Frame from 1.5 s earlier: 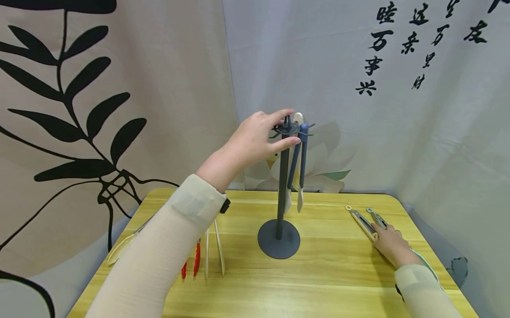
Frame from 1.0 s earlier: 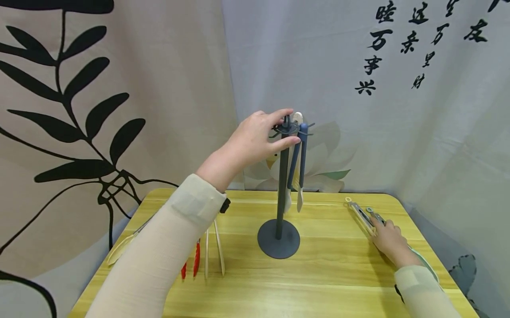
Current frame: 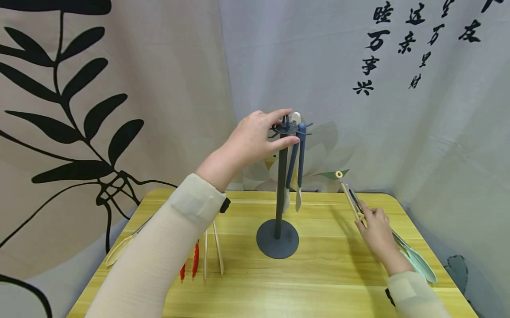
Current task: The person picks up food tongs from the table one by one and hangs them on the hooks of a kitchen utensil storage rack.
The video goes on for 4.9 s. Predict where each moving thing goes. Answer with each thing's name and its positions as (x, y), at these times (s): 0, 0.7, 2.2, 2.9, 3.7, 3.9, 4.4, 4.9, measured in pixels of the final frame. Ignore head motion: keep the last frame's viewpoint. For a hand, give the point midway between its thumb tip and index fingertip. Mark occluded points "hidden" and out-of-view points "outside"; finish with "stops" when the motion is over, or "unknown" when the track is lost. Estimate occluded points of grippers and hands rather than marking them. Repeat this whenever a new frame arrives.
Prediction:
yellow and steel tongs: (355, 204) (342, 197) (339, 189) (336, 185) (333, 181) (332, 180) (326, 175) (323, 172)
right hand: (352, 210) (339, 203) (336, 199) (334, 195) (329, 191) (328, 190) (322, 184) (318, 180)

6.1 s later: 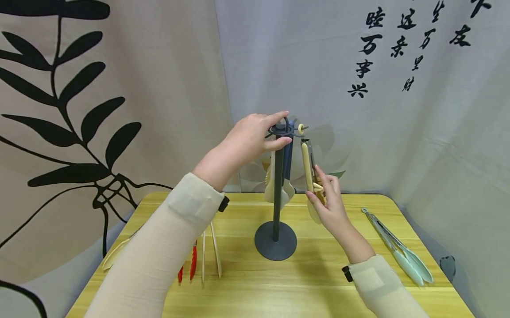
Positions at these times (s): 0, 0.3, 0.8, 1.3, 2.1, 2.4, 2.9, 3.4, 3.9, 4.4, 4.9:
yellow and steel tongs: (310, 173) (308, 173) (307, 172) (304, 172) (297, 174) (293, 173) (291, 168) stops
right hand: (307, 179) (305, 180) (303, 180) (300, 180) (294, 186) (292, 188) (301, 191) (313, 193) (328, 198) (339, 203) (352, 214)

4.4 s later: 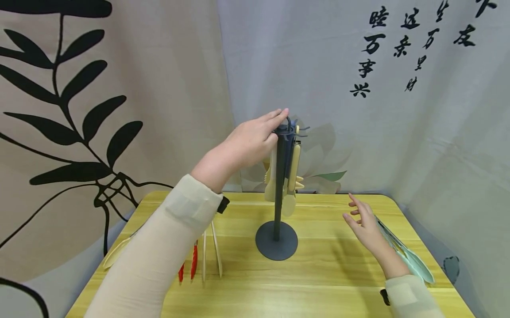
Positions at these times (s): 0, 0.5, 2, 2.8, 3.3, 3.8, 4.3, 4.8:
mint green tongs: (399, 246) (399, 246) (399, 246) (399, 246) (397, 247) (397, 247) (395, 239) (385, 222)
right hand: (341, 203) (353, 214) (383, 227) (389, 245) (390, 248) (390, 246) (390, 239) (380, 224)

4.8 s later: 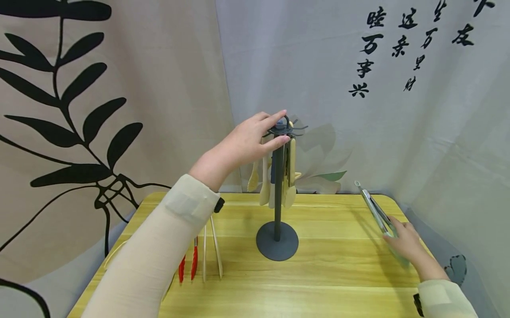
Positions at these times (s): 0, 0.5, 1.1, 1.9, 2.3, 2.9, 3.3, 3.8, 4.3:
mint green tongs: (382, 222) (373, 213) (358, 203) (348, 193) (345, 189) (338, 184) (334, 180) (331, 175) (328, 173)
right hand: (380, 224) (371, 216) (358, 209) (349, 202) (344, 199) (338, 195) (334, 191) (330, 189) (327, 187)

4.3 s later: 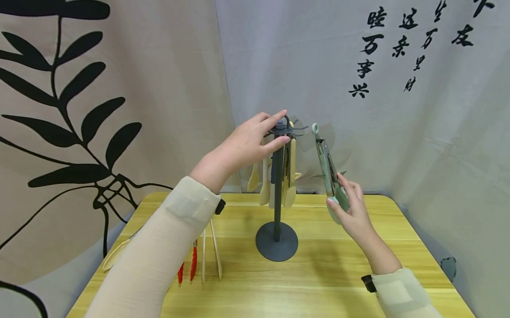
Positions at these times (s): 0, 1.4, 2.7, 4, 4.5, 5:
mint green tongs: (329, 173) (317, 170) (306, 176) (294, 179) (295, 175) (295, 175)
right hand: (328, 187) (317, 184) (305, 189) (288, 197) (299, 199) (313, 198)

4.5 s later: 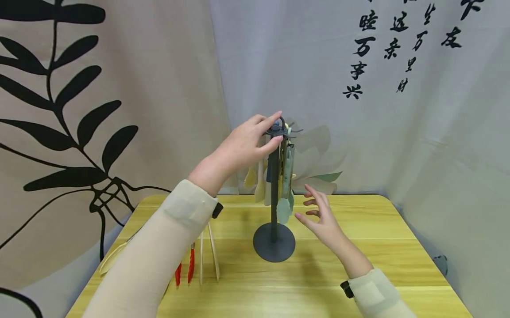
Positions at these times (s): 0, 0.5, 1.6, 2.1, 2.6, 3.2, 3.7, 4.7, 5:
left hand: (278, 126) (277, 124) (271, 126) (232, 148) (207, 200) (203, 229) (204, 234) (205, 236) (207, 238)
right hand: (295, 199) (308, 198) (316, 195) (320, 194) (323, 190) (314, 157) unknown

